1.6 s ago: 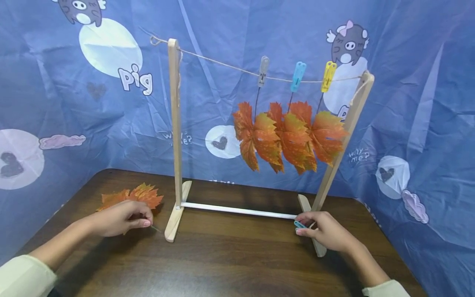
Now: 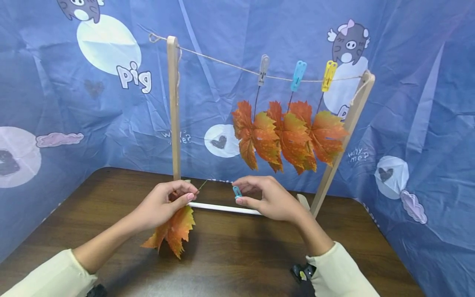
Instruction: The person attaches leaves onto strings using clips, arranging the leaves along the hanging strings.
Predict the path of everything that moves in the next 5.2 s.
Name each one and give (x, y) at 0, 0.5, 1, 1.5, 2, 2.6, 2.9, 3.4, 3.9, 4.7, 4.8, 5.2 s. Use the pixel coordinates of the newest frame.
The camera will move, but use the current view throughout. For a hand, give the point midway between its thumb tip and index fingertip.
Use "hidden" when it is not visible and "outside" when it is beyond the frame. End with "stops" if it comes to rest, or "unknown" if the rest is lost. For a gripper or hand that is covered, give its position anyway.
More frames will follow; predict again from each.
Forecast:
orange artificial maple leaf: (173, 231) (189, 214) (207, 197) (218, 178) (216, 159) (217, 143) (218, 140) (218, 137) (218, 133) stops
blue plastic clothespin: (237, 192) (231, 171) (236, 144) (241, 116) (241, 85) (239, 60) (238, 56) (230, 53) (228, 60) stops
left hand: (196, 193) (204, 178) (213, 160) (223, 140) (221, 120) (222, 105) (223, 101) (222, 98) (221, 93) stops
right hand: (232, 192) (227, 170) (231, 144) (236, 115) (236, 82) (236, 52) (235, 47) (230, 46) (228, 52) stops

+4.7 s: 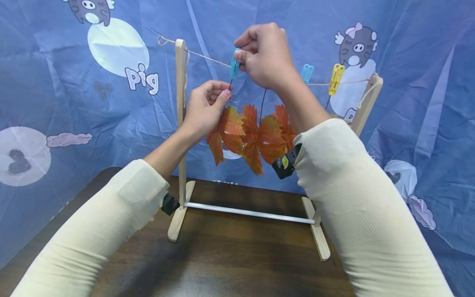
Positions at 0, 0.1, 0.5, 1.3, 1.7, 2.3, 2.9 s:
left hand: (229, 93) (229, 93) (226, 92) (226, 88) (226, 89) (226, 90) (219, 96)
right hand: (235, 55) (234, 54) (232, 54) (230, 60) (229, 60) (230, 58) (243, 59)

